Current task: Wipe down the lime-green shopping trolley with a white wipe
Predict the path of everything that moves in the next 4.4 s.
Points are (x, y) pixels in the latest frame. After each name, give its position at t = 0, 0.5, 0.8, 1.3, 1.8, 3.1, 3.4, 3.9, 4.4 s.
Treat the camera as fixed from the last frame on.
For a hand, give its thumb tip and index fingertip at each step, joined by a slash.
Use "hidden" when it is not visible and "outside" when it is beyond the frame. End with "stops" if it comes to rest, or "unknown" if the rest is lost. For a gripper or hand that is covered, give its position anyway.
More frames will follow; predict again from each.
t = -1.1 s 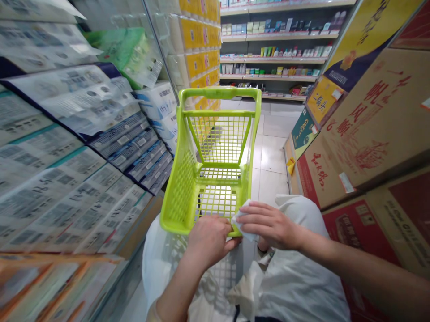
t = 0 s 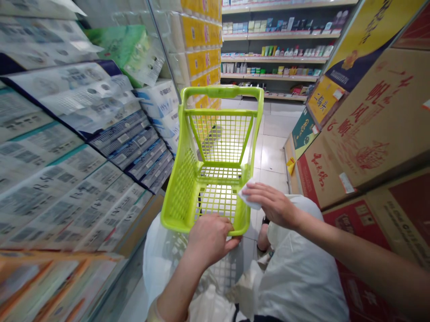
white wipe: (249, 196) (248, 187) (239, 223) (243, 210) (245, 202) (243, 207) (250, 185) stops
left hand: (238, 239)/(231, 236) (237, 240)/(231, 237) (237, 241)/(230, 237) (237, 240)/(230, 238) (237, 241)/(229, 238) (235, 245)/(228, 242) stops
right hand: (258, 207)/(244, 205) (259, 198)/(244, 197) (253, 241)/(239, 236) (256, 228)/(241, 223) (255, 216)/(241, 214) (257, 222)/(242, 221) (258, 198)/(245, 197) stops

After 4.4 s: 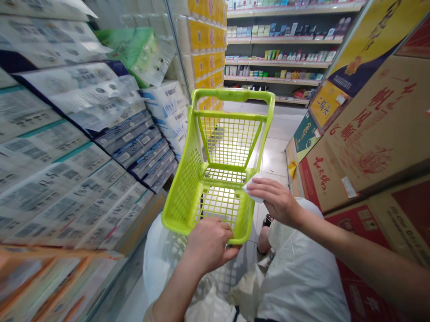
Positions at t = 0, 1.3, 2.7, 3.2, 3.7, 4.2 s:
white wipe: (253, 190) (254, 199) (250, 198) (251, 193) (253, 188) (247, 194)
left hand: (237, 249)/(229, 245) (236, 248)/(229, 245) (236, 249)/(229, 246) (235, 251)/(229, 247) (235, 252)/(229, 249) (232, 243)/(223, 237)
right hand: (261, 202)/(247, 201) (263, 214)/(252, 213) (255, 210)/(242, 209) (257, 202)/(243, 202) (258, 195)/(244, 196) (252, 197)/(239, 197)

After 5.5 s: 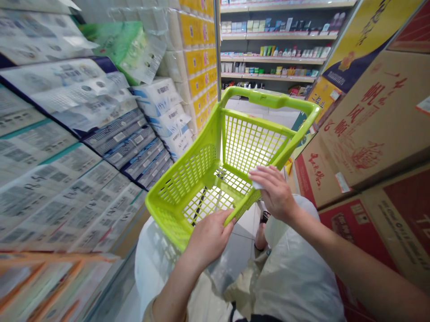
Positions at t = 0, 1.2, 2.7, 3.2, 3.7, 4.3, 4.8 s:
white wipe: (256, 180) (245, 188) (260, 171) (252, 180) (245, 189) (234, 204) (235, 203)
right hand: (258, 188)/(245, 182) (249, 194)/(236, 190) (259, 182)/(248, 176) (255, 190)/(242, 183) (252, 196)/(238, 190) (244, 208)/(229, 206) (243, 208)/(228, 206)

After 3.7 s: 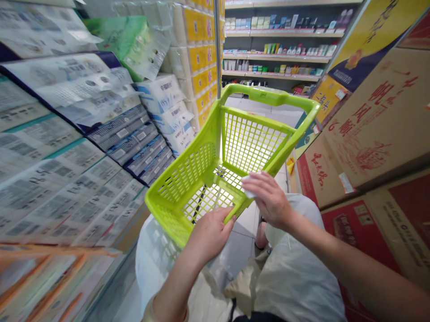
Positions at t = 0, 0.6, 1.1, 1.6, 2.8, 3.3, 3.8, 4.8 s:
lime-green shopping trolley: (222, 165) (222, 165) (222, 165) (220, 163) (211, 166) stops
white wipe: (249, 187) (237, 202) (238, 200) (240, 192) (271, 150) (274, 148) (279, 145) (275, 144)
left hand: (234, 217)/(239, 217) (233, 217)/(237, 216) (232, 217)/(236, 219) (229, 215)/(233, 218) (225, 194)/(222, 197) (224, 194)/(220, 198) (223, 193)/(220, 197) (218, 189)/(216, 191)
right hand: (255, 194)/(241, 188) (247, 206)/(232, 203) (246, 206)/(231, 203) (247, 197)/(233, 194) (270, 160)/(257, 152) (272, 158)/(260, 149) (275, 156)/(264, 147) (273, 154)/(261, 146)

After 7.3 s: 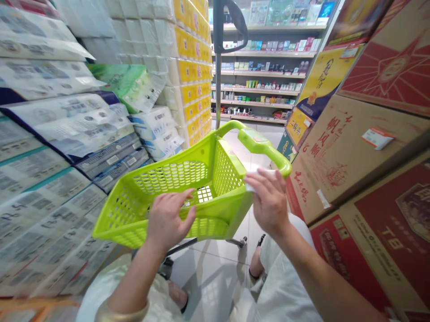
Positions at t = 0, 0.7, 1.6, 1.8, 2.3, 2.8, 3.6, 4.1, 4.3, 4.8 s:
white wipe: (252, 182) (277, 172) (257, 194) (262, 186) (257, 187) (241, 236) (266, 205) (255, 217) (252, 198) (255, 175)
left hand: (195, 206)/(196, 195) (234, 206)/(233, 198) (208, 208)/(210, 206) (198, 206)/(203, 207) (183, 206)/(189, 217) (187, 200)/(193, 214) (185, 204)/(192, 217) (179, 207)/(184, 225) (167, 206)/(174, 224) (227, 246)/(213, 221)
right hand: (258, 186)/(247, 179) (269, 183)/(259, 176) (264, 198)/(251, 192) (263, 196)/(251, 192) (261, 201)/(247, 198) (250, 241)/(230, 236) (263, 225)/(245, 216) (262, 222)/(244, 215) (259, 210)/(242, 204) (252, 183)/(239, 178)

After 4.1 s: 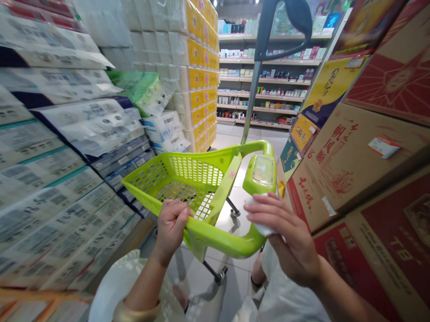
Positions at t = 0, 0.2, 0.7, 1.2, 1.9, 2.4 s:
white wipe: (261, 219) (258, 201) (261, 179) (237, 170) (216, 204) (243, 189)
left hand: (187, 207)/(190, 225) (175, 205)/(181, 224) (234, 246)/(220, 221) (219, 237)/(206, 229) (207, 230)/(201, 216) (204, 229)/(197, 215)
right hand: (267, 224)/(250, 217) (264, 212)/(248, 206) (258, 186)/(245, 181) (231, 172)/(234, 184) (225, 208)/(209, 204) (247, 198)/(233, 190)

